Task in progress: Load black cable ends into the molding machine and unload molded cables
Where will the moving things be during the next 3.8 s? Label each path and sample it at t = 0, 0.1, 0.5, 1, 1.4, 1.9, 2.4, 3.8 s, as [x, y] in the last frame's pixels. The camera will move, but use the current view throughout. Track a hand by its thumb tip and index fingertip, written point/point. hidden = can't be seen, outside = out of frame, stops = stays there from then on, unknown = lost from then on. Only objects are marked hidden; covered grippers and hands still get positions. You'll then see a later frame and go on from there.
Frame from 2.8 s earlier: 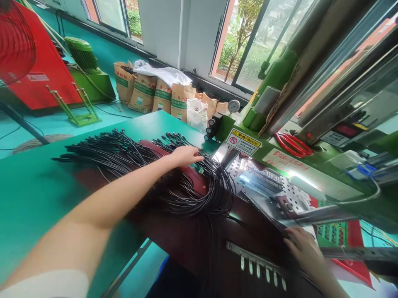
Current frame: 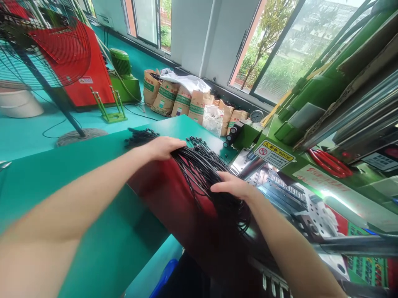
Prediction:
large bundle of black cables: [202, 170] [200, 169] [198, 181] [195, 190] [190, 196] [186, 199] [185, 199] [181, 193]
left hand: [175, 153]/[186, 149] [166, 146]/[181, 146] [170, 152]/[174, 156] [192, 202]/[206, 185] [188, 195]/[192, 197] [180, 201]/[188, 204] [181, 203]/[187, 203] [168, 161]/[171, 157]
right hand: [213, 188]/[208, 184] [214, 190]/[209, 185] [210, 200]/[209, 199] [210, 207]/[214, 204] [210, 216]/[203, 210] [199, 207]/[194, 204] [199, 207]/[195, 208] [205, 177]/[199, 177]

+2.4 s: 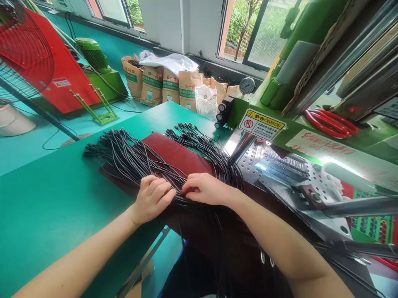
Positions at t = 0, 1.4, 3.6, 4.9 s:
large bundle of black cables: [174, 189] [174, 183] [185, 191] [191, 199]
metal fixture bar with cables attached: [264, 248] [264, 248] [264, 248] [286, 272]
left hand: [168, 194]/[175, 194] [153, 153]/[157, 149] [162, 165]/[169, 167] outside
right hand: [188, 195]/[183, 197] [194, 163]/[187, 165] [226, 153]/[223, 153] outside/[315, 288]

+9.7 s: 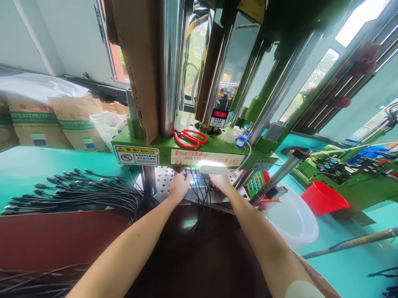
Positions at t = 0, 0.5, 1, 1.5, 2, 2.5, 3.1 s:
left hand: [189, 175]/[187, 174] [186, 174]/[185, 174] [188, 173]/[186, 172] [190, 177]/[190, 178] [199, 178]/[198, 175] [197, 174]/[196, 178] [201, 179]/[198, 173]
right hand: [207, 171]/[209, 175] [211, 177]/[210, 177] [207, 176]/[206, 178] [206, 175]/[204, 174] [202, 174]/[200, 176] [201, 171]/[199, 173] [201, 177]/[199, 175]

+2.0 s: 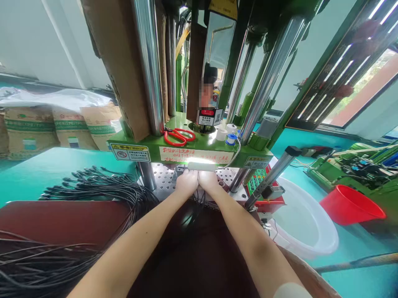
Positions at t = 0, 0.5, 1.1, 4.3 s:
right hand: [200, 172]/[199, 174] [199, 169]/[197, 171] [198, 175]/[198, 173] [260, 283]/[262, 264]

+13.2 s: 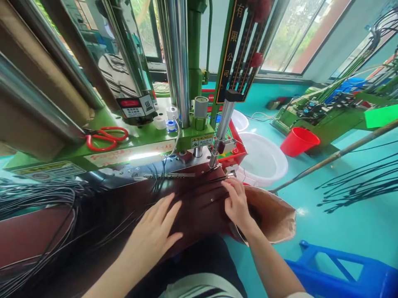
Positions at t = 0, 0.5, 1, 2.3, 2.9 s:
bare metal fixture bar: [167, 175] [167, 175] [167, 175] [167, 175] [178, 187]
small bunch of black cables with metal plugs: [199, 185] [199, 187] [192, 231] [180, 228] [169, 234]
left hand: [177, 230]/[178, 205] [187, 197]/[188, 202] unknown
right hand: [230, 198]/[220, 183] [208, 215]/[200, 210] [188, 215]/[178, 227] [179, 201]/[167, 192] [197, 199]/[194, 197]

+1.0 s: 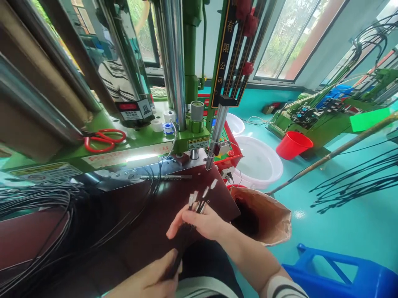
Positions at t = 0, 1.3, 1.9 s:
bare metal fixture bar: [167, 177] [167, 177] [175, 188]
small bunch of black cables with metal plugs: [188, 228] [176, 227] [166, 233]
right hand: [184, 212]/[174, 225] [176, 201]/[164, 192] [194, 200]/[191, 198]

